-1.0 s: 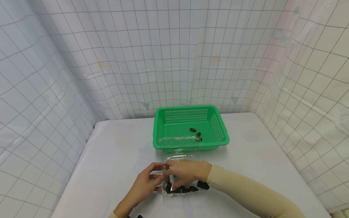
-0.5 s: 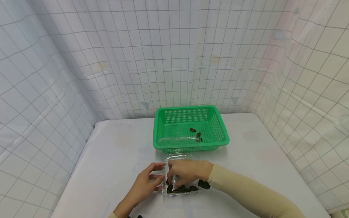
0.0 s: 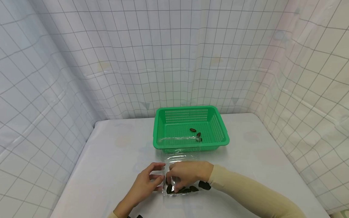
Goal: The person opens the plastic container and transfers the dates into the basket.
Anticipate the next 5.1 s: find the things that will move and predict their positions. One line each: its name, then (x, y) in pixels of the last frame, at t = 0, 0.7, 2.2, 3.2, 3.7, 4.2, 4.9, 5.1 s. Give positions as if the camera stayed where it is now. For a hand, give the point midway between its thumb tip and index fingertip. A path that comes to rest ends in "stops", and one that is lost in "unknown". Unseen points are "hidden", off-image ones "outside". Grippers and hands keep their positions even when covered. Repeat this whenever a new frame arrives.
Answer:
dark brown date: (177, 180) (178, 182) (187, 154) (200, 125) (202, 126) (212, 139) stops
right hand: (168, 188) (172, 186) (178, 156) (192, 127) (193, 128) (195, 127) (197, 131) (198, 133)

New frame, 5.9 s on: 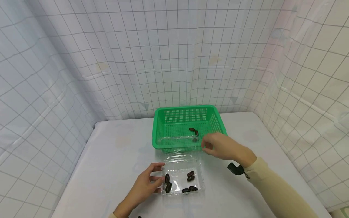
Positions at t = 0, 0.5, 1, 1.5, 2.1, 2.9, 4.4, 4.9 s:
dark brown date: (190, 174) (190, 174) (190, 174) (190, 174) (188, 176) (183, 174) (160, 145) (160, 145)
dark brown date: (190, 179) (190, 179) (190, 179) (190, 179) (186, 181) (183, 185) stops
right hand: (198, 150) (192, 163) (185, 172) (181, 181) (181, 179) (176, 176) (185, 125) (176, 138)

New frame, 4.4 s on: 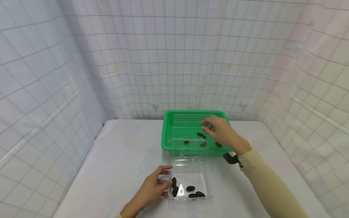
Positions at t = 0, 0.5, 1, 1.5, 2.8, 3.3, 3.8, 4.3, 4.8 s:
dark brown date: (174, 182) (174, 182) (174, 182) (176, 183) (185, 179) (191, 162) (196, 143) (204, 128) (210, 129)
right hand: (195, 128) (188, 140) (173, 181) (172, 188) (180, 180) (185, 164) (190, 146) (197, 129) (204, 130)

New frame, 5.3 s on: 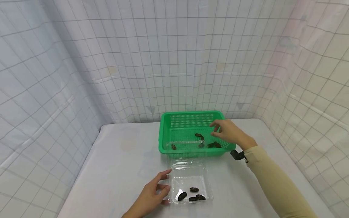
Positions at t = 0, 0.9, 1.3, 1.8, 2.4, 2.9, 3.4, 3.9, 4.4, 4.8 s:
dark brown date: (194, 190) (194, 190) (194, 190) (194, 190) (191, 184) (189, 179) (188, 173) (190, 158) (202, 136) (209, 129)
right hand: (205, 131) (205, 147) (193, 167) (186, 188) (184, 186) (182, 183) (181, 174) (184, 160) (195, 138) (201, 130)

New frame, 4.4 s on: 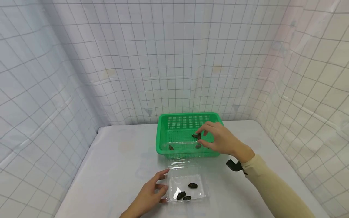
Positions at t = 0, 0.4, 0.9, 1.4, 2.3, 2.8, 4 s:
dark brown date: (199, 136) (206, 129) (206, 128) (203, 142) stops
dark brown date: (181, 196) (181, 196) (181, 196) (181, 196) (181, 196) (181, 196) (174, 193)
right hand: (193, 138) (198, 131) (197, 131) (200, 131) (196, 170) (179, 189) (171, 192)

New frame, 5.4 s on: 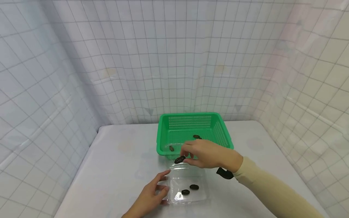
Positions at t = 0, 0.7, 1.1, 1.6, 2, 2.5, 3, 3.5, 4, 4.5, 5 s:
dark brown date: (180, 160) (191, 131) (198, 128) (195, 133) (194, 143) stops
dark brown date: (194, 187) (194, 187) (194, 187) (194, 187) (194, 187) (194, 187) (194, 187) (194, 187) (193, 189) (191, 186) (185, 168)
right hand: (179, 160) (190, 134) (194, 130) (191, 134) (193, 134) (199, 133) (187, 159) (185, 187) (189, 191) (186, 188) (178, 171)

